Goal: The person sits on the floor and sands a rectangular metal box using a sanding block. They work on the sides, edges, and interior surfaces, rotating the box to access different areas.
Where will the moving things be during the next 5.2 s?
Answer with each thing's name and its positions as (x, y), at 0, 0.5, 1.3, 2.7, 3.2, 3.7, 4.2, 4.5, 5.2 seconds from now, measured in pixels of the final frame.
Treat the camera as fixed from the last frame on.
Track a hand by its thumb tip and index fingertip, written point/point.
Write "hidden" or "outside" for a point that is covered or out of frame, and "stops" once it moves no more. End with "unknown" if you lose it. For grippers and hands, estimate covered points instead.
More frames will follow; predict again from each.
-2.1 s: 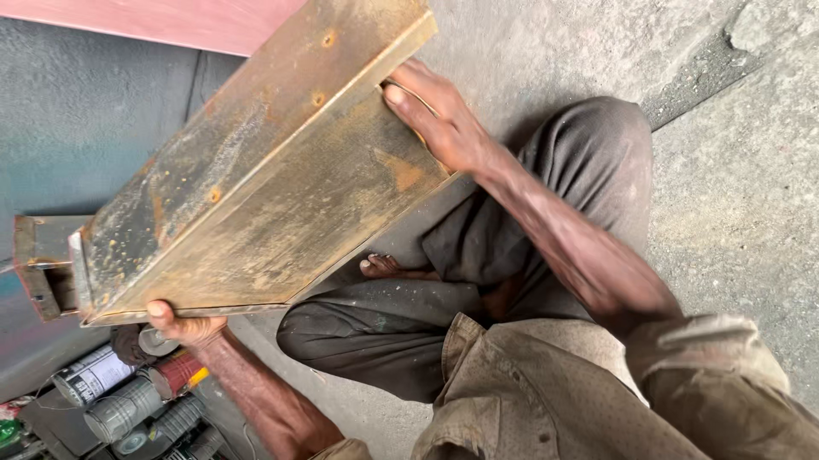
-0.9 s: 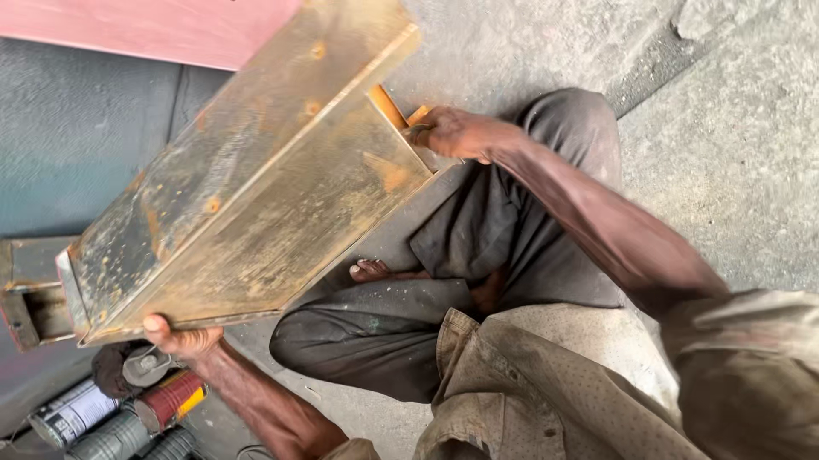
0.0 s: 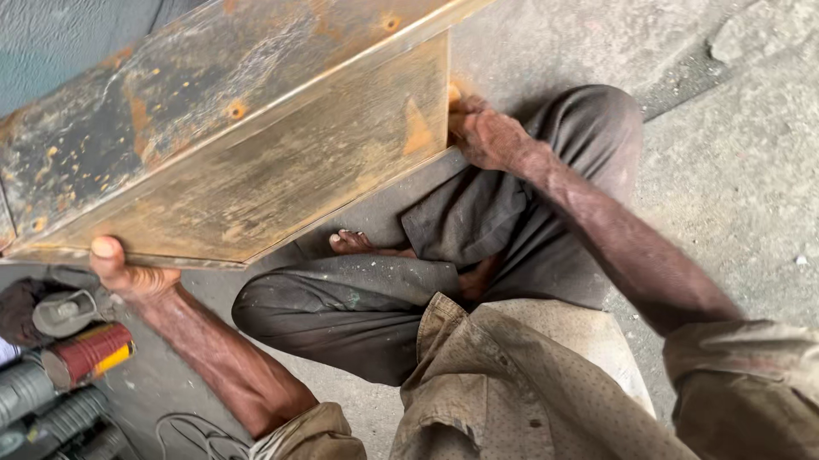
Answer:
rusty rectangular metal box: (237, 121) (234, 120) (241, 137) (247, 131) (233, 127) (228, 138) (230, 135) (232, 136) (224, 131)
left hand: (108, 247)/(115, 202) (102, 241)/(103, 197) (114, 245)/(116, 211) (111, 246)/(105, 206) (81, 257)/(90, 206) (84, 262)/(98, 221) (97, 259)/(97, 214) (98, 255)/(94, 209) (98, 261)/(109, 221)
right hand: (485, 117)/(479, 112) (459, 134)/(458, 121) (475, 140)/(478, 131) (481, 126)/(470, 115) (449, 145)/(442, 132) (454, 141)/(442, 111) (458, 150)/(441, 130) (451, 141)/(456, 137) (452, 138)/(444, 123)

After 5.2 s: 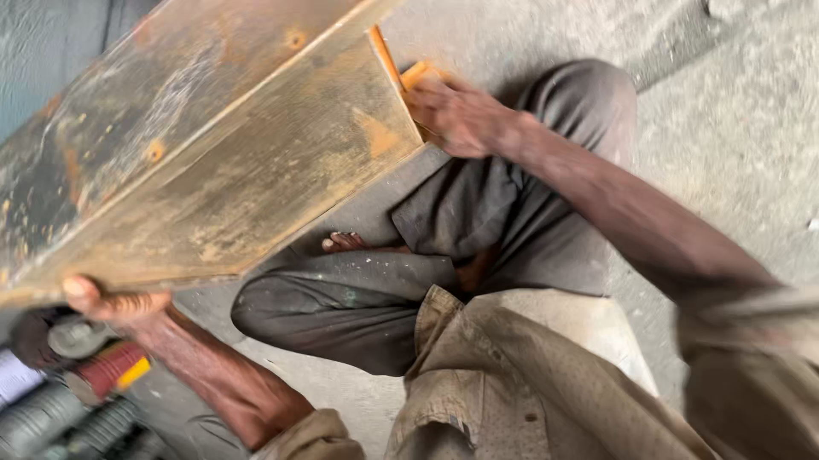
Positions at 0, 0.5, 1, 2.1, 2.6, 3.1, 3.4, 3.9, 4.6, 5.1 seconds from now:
rusty rectangular metal box: (198, 147) (211, 156) (197, 161) (208, 151) (202, 139) (200, 128) (203, 144) (203, 135) (201, 131) (197, 148)
folded sandpaper piece: hidden hidden hidden hidden hidden (436, 11) (427, 46) (429, 37) (442, 50) (388, 95)
left hand: (82, 294)/(91, 251) (73, 296)/(85, 242) (75, 301)/(84, 247) (85, 289)/(87, 247) (77, 288)/(81, 241) (75, 280)/(95, 237) (73, 277)/(78, 229) (61, 270)/(59, 215) (67, 260)/(67, 210) (74, 306)/(78, 248)
right hand: (435, 132)/(426, 117) (429, 143)/(409, 126) (426, 152)/(412, 138) (463, 126)/(451, 128) (457, 119)/(469, 110) (451, 78)/(421, 47) (441, 83)/(410, 51) (457, 94)/(413, 65) (452, 95)/(425, 70) (384, 68)/(365, 51)

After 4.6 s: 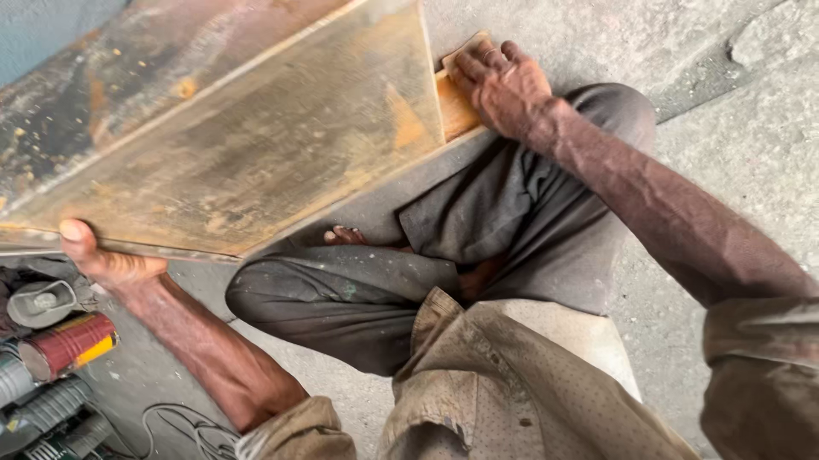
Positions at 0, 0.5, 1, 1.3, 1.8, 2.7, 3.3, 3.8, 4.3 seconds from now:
rusty rectangular metal box: (218, 112) (211, 129) (214, 125) (212, 134) (233, 139) (228, 129) (240, 140) (236, 138) (237, 152)
folded sandpaper piece: (466, 54) (414, 93) (400, 93) (402, 101) (409, 116) (420, 140) (439, 102) (439, 97) (439, 108)
left hand: (73, 231)/(75, 180) (75, 278)/(82, 219) (88, 281)/(107, 227) (81, 280)/(103, 232) (103, 276)/(117, 226) (101, 279)/(113, 231) (103, 286)/(115, 233) (100, 288)/(117, 241) (98, 301)/(119, 249)
right hand: (471, 100)/(446, 72) (415, 66)/(393, 47) (386, 174)/(405, 72) (381, 157)/(397, 60) (401, 174)/(407, 68) (414, 162)/(421, 85) (430, 106)/(424, 88) (431, 100)/(428, 105) (433, 116)/(421, 95)

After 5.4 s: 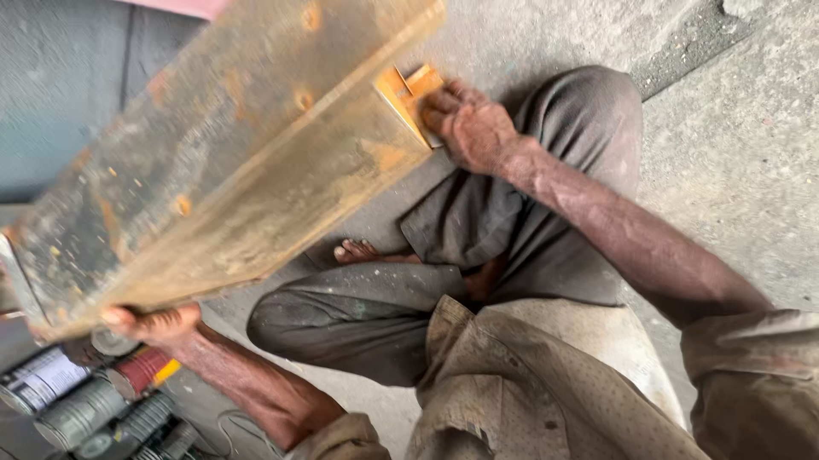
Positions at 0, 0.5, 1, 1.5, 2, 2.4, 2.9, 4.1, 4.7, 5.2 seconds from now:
rusty rectangular metal box: (228, 169) (223, 162) (231, 173) (239, 144) (269, 152) (274, 162) (265, 171) (271, 179) (267, 160) (273, 170)
folded sandpaper piece: hidden hidden hidden (408, 87) (457, 133) (559, 58) (546, 77) (570, 92) (577, 55) (569, 79)
left hand: (112, 320)/(117, 269) (115, 318)/(122, 273) (109, 319)/(124, 270) (121, 312)/(115, 269) (157, 305)/(109, 268) (176, 318)/(56, 263) (181, 308)/(46, 267) (185, 315)/(56, 266) (188, 310)/(55, 269) (183, 308)/(51, 264)
right hand: (450, 122)/(417, 103) (446, 129)/(424, 117) (464, 128)/(444, 117) (385, 145)/(396, 92) (453, 134)/(448, 96) outside outside (611, 8)/outside (601, 42)/(584, 11) (581, 51)/(561, 10)

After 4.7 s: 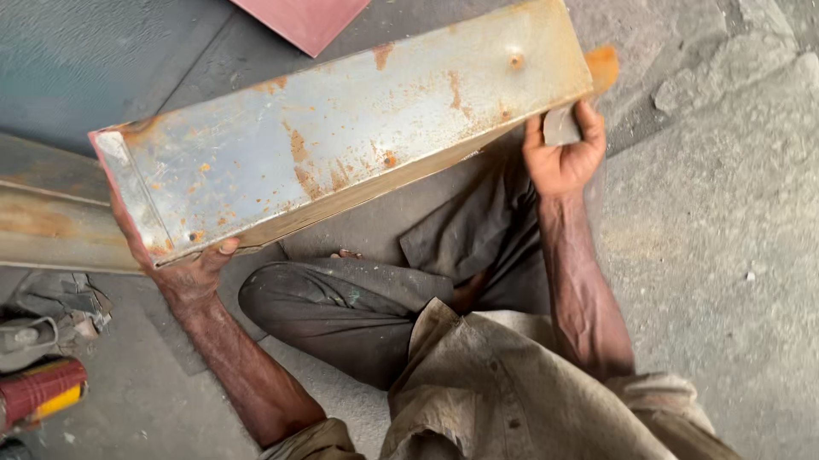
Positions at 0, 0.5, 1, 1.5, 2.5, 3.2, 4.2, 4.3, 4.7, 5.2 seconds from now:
rusty rectangular metal box: (348, 134) (347, 145) (338, 143) (335, 135) (342, 136) (345, 134) (333, 134) (343, 138) (330, 140) (285, 122)
folded sandpaper piece: (563, 123) (558, 136) (563, 129) (550, 135) (560, 133) (557, 135) (534, 123) (549, 134) (558, 113) (531, 142)
left hand: (238, 246)/(120, 179) (234, 243)/(115, 176) (234, 250)/(111, 182) (230, 246)/(107, 177) (233, 251)/(118, 182) (230, 246)/(119, 181) (226, 246)/(108, 179) (228, 246)/(111, 179) (214, 242)/(98, 170) (140, 194)/(64, 150)
right hand: (579, 116)/(569, 97) (569, 118)/(556, 93) (575, 113)/(565, 92) (585, 113)/(565, 91) (592, 92)/(569, 74) (590, 83)/(563, 63) (569, 105)/(563, 84) (571, 109)/(563, 85) (581, 100)/(577, 78) (534, 143)/(532, 117)

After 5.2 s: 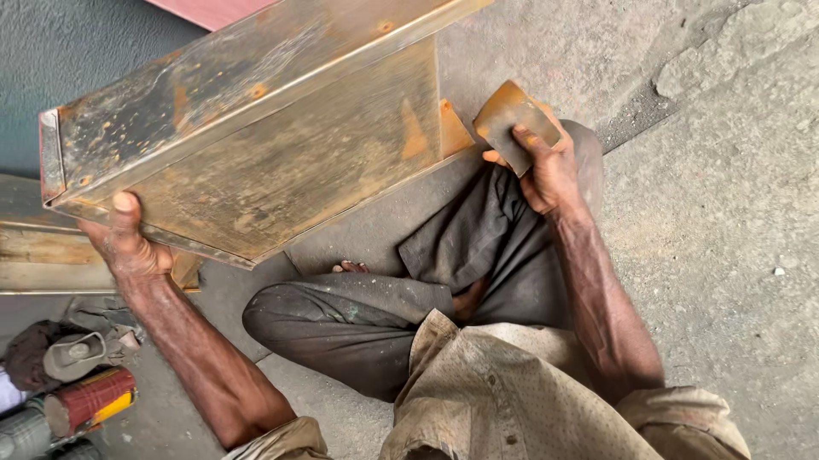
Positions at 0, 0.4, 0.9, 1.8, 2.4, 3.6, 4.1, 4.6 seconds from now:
rusty rectangular metal box: (269, 128) (243, 126) (261, 134) (235, 118) (233, 102) (240, 121) stops
folded sandpaper piece: (514, 125) (450, 71) (435, 78) (481, 84) hidden hidden hidden hidden
left hand: (132, 205)/(75, 170) (99, 230)/(93, 189) (119, 223)/(111, 194) (76, 189)/(56, 153) (83, 170)/(56, 141) (93, 180)/(57, 151) (92, 182)/(66, 151) (91, 185)/(48, 158)
right hand: (516, 125)/(514, 99) (442, 95)/(441, 70) (434, 71)/(424, 52) (498, 100)/(462, 72) (454, 70)/(404, 61) (464, 81)/(422, 67) (463, 117)/(414, 108) (462, 88)/(444, 88)

